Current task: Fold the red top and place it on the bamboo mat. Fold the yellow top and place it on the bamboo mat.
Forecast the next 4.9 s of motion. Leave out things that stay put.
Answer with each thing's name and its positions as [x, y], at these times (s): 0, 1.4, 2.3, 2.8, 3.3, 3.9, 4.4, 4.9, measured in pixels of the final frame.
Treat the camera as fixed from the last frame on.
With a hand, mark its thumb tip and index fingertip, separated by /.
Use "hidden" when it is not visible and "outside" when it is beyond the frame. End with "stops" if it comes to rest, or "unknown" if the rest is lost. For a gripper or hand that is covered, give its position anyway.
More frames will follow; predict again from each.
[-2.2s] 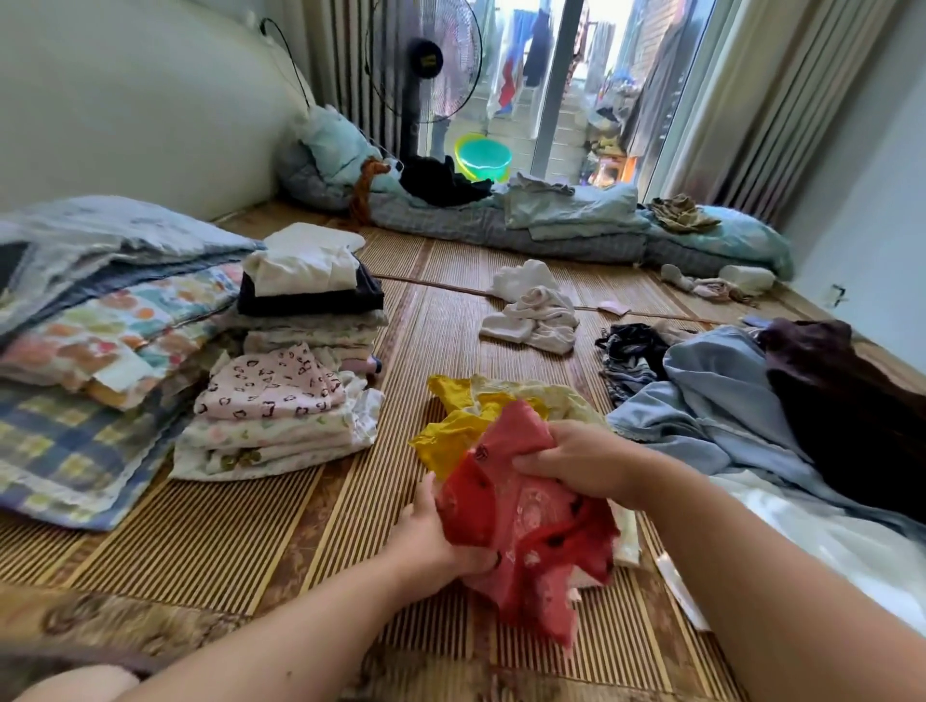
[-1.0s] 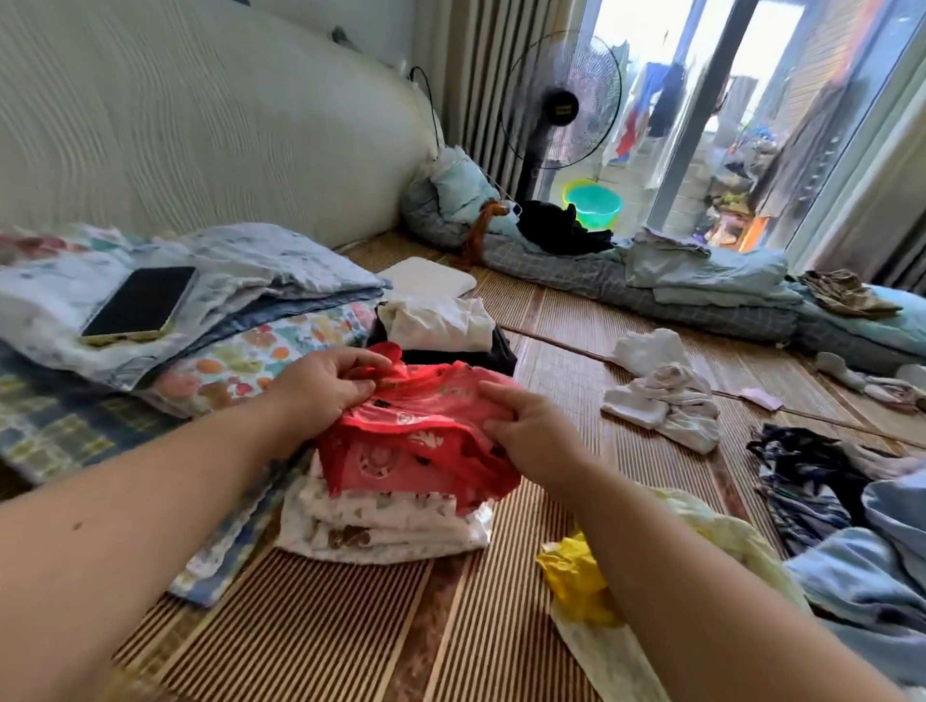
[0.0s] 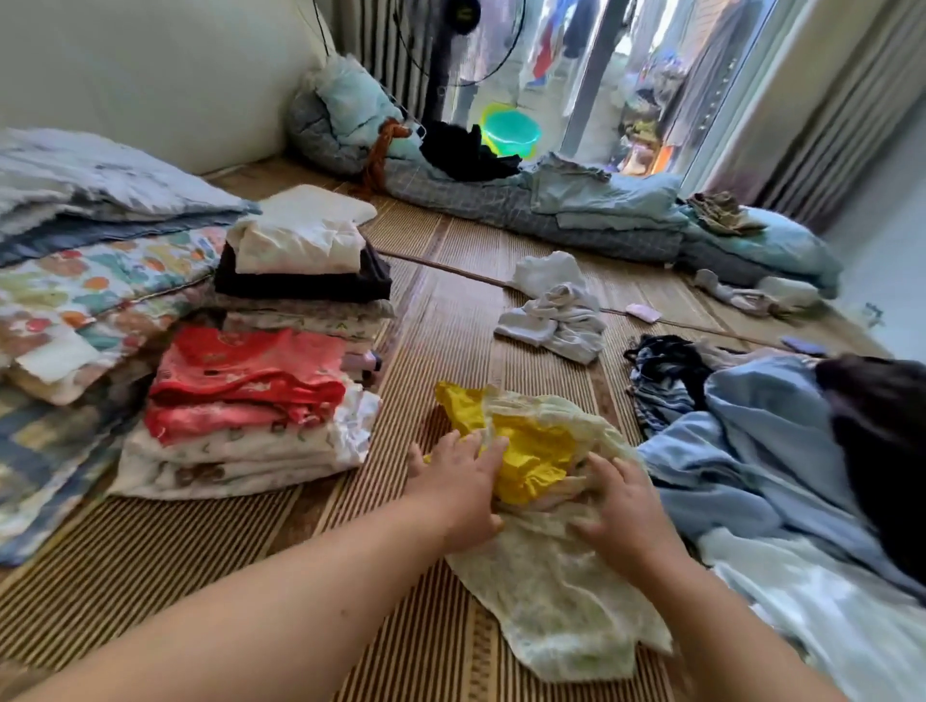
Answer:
yellow floral top: [547, 521] outside [724, 557] [898, 669] [843, 468] [669, 428] [764, 441] [812, 460]
left hand: [496, 512]/[494, 433] outside [668, 118]/[595, 104] [870, 377]/[828, 365] outside outside [683, 97]/[669, 109] outside
right hand: [563, 515]/[587, 448] outside [827, 395]/[825, 453] outside outside outside outside outside

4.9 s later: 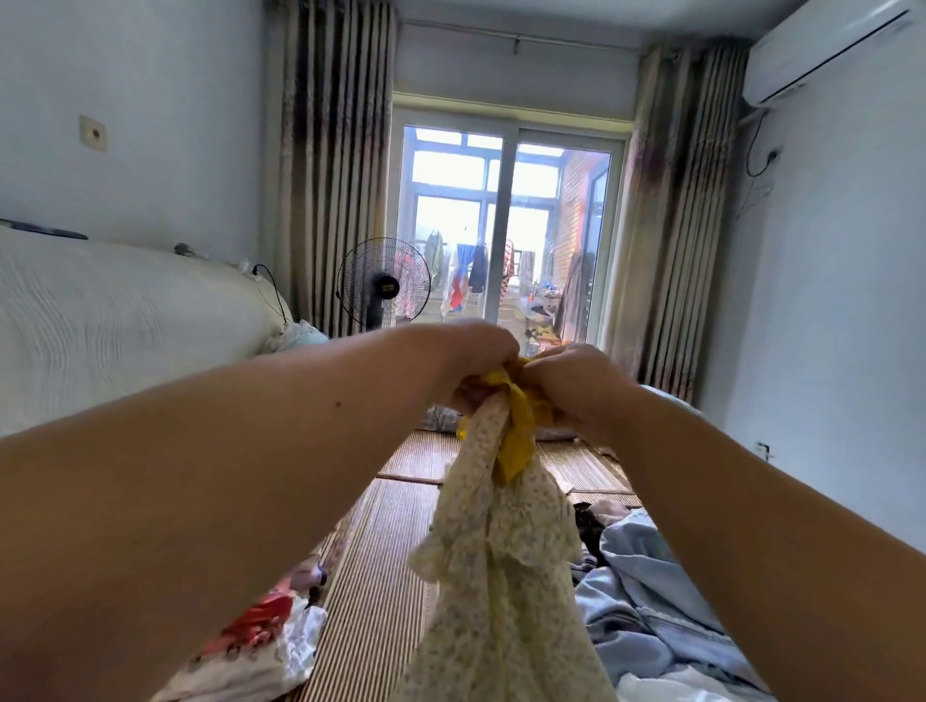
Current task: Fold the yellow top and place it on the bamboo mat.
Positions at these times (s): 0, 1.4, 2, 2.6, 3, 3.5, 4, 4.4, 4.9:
yellow floral top: [499, 564] [460, 478] [453, 541] outside [409, 698] outside outside [408, 696] outside
left hand: [509, 367]/[513, 379] [458, 360]/[454, 367] [446, 523]/[437, 523] outside outside/[420, 698] outside outside outside outside
right hand: [508, 380]/[513, 381] [499, 367]/[486, 349] [497, 525]/[471, 511] outside outside outside outside outside outside

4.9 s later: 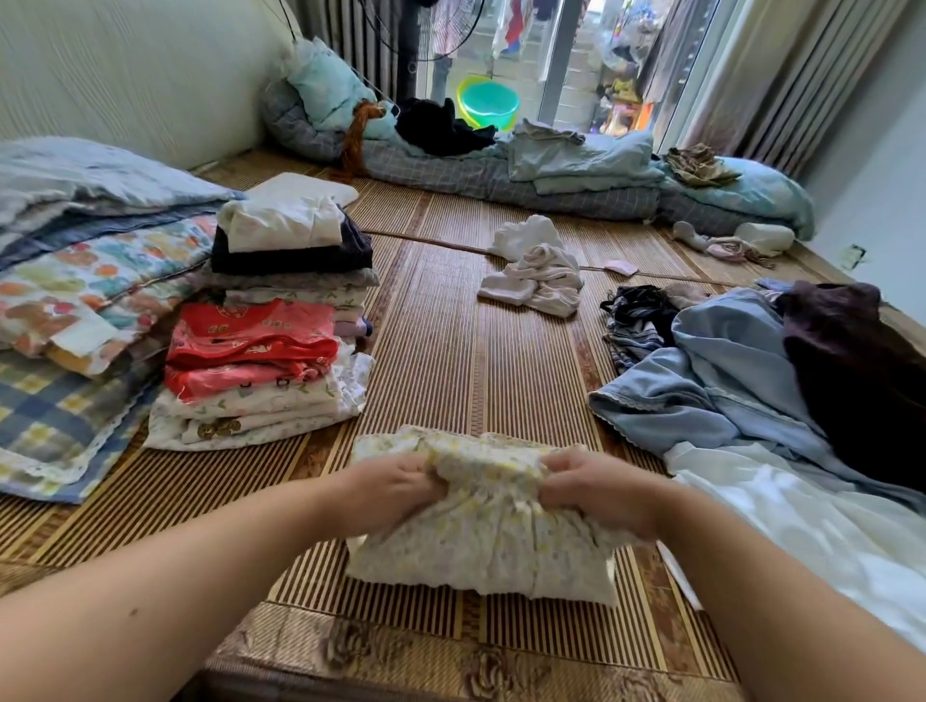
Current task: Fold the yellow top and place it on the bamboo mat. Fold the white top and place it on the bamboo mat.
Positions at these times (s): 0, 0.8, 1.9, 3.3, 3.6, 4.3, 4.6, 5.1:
yellow floral top: [480, 514] [480, 465] [489, 426] [167, 312] [239, 337] stops
white collared top: [817, 528] [817, 528] [817, 528] [817, 528] [817, 528] [866, 607] [877, 621] [888, 523]
left hand: [449, 480]/[456, 505] [476, 491]/[459, 445] [433, 435]/[450, 382] [308, 327]/[307, 275] [531, 397]/[534, 339] [754, 599]/[772, 506] [727, 547]/[760, 506] [682, 288]/[666, 305]
right hand: [533, 502]/[527, 509] [492, 470]/[491, 441] [525, 422]/[535, 404] [347, 334]/[349, 281] [525, 394]/[533, 334] [799, 568]/[800, 560] [864, 527]/[854, 542] outside

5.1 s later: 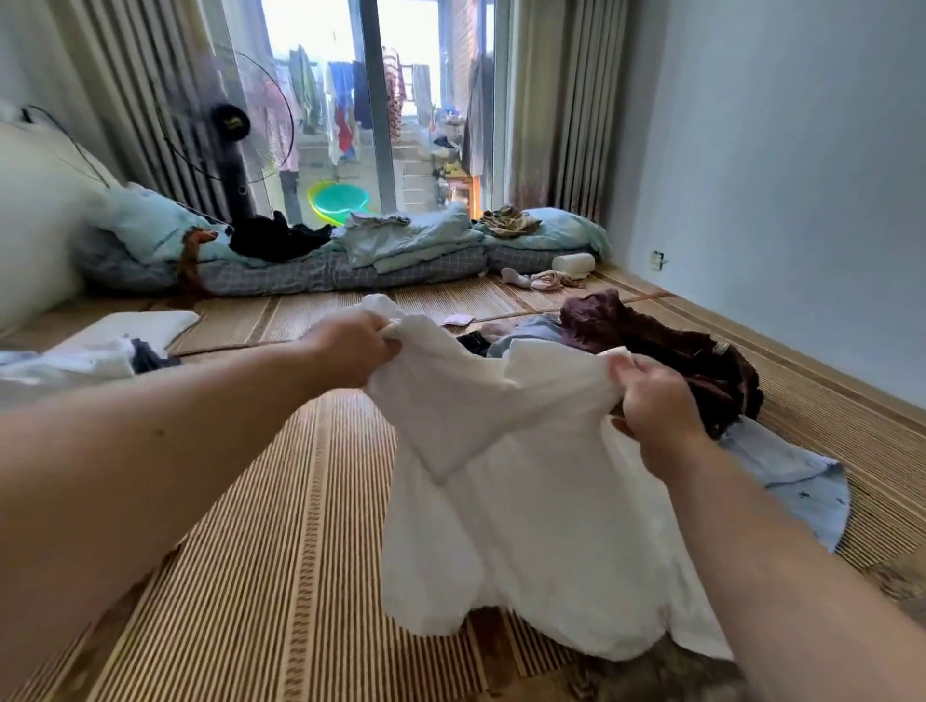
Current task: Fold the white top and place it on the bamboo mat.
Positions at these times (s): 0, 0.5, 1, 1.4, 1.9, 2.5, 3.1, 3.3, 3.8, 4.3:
white collared top: [528, 485] [197, 429] [205, 472] [280, 486] [333, 542] [322, 478] [314, 390] [326, 447] [182, 440] [46, 407]
left hand: [395, 342]/[393, 358] [150, 253]/[124, 264] [358, 431]/[264, 303] [340, 333]/[347, 324] [364, 526]/[352, 489] [354, 378]/[348, 407] [340, 306]/[346, 311] [291, 268]/[302, 293] [135, 243]/[126, 268] [70, 319]/[116, 323]
right hand: [613, 350]/[593, 371] [399, 180]/[381, 191] [307, 183]/[286, 173] [359, 231]/[355, 224] [423, 461]/[404, 435] [367, 370]/[361, 392] [318, 135]/[324, 142] [411, 265]/[423, 254] [382, 282]/[390, 258] [404, 197]/[402, 199]

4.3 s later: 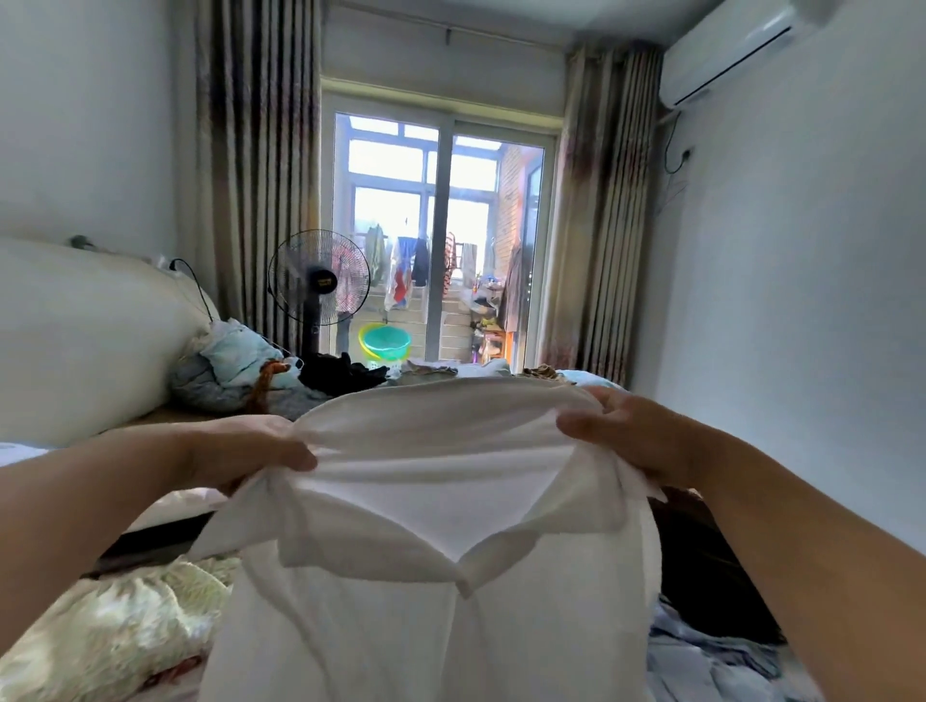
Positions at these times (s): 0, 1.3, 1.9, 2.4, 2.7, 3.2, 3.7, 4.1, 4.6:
white collared top: [449, 579] [430, 558] [432, 637] [427, 668] [422, 660] [422, 642] [411, 632] [411, 633] [413, 684]
left hand: [318, 483]/[318, 480] [313, 310]/[306, 354] [364, 506]/[356, 533] [361, 570]/[361, 580] [378, 555]/[371, 574] [361, 562]/[371, 556] [360, 568]/[372, 553] [366, 539]/[362, 562] [320, 614]/[306, 604]
right hand: [552, 421]/[540, 414] [591, 328]/[590, 346] [516, 502]/[520, 519] [484, 545]/[495, 548] [454, 539]/[466, 555] [448, 540]/[456, 547] [462, 581]/[459, 552] [462, 544]/[465, 551] [525, 604]/[529, 592]

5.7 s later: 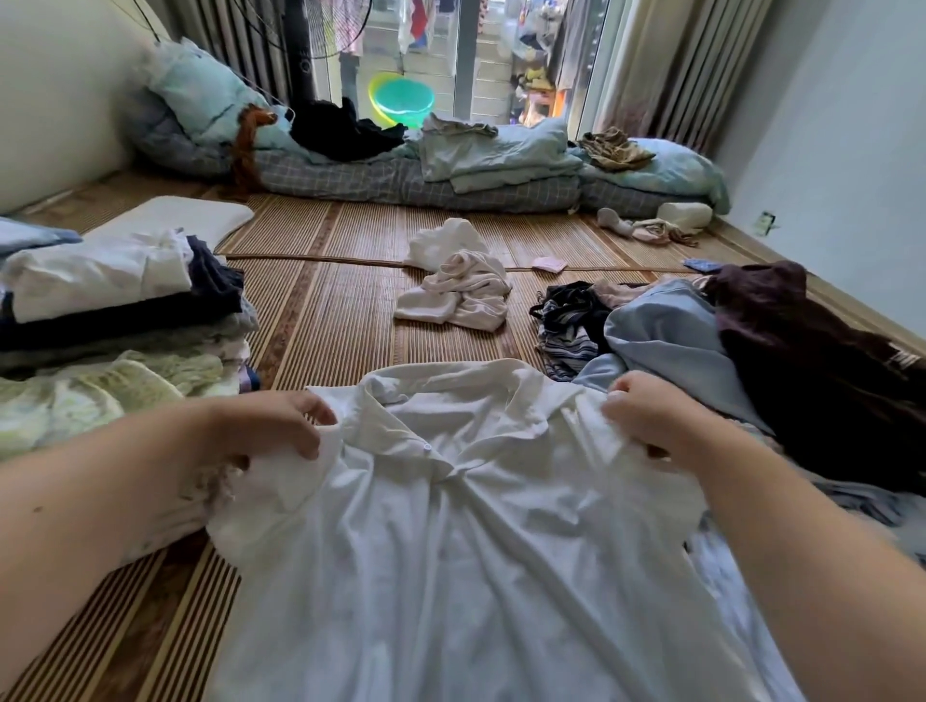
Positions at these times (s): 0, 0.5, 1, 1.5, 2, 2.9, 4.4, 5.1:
white collared top: [463, 543] [459, 565] [465, 513] [460, 481] [453, 433] outside [427, 548] [432, 615]
left hand: [307, 452]/[337, 430] [456, 429]/[459, 426] [373, 412]/[344, 420] [396, 393]/[390, 394] [368, 251]/[356, 257] outside [359, 582]/[348, 534] outside/[455, 631]
right hand: [614, 414]/[609, 416] [532, 516]/[519, 505] [546, 383]/[553, 359] [510, 398]/[523, 392] [534, 272]/[543, 280] outside [484, 603]/[468, 614] outside/[566, 690]

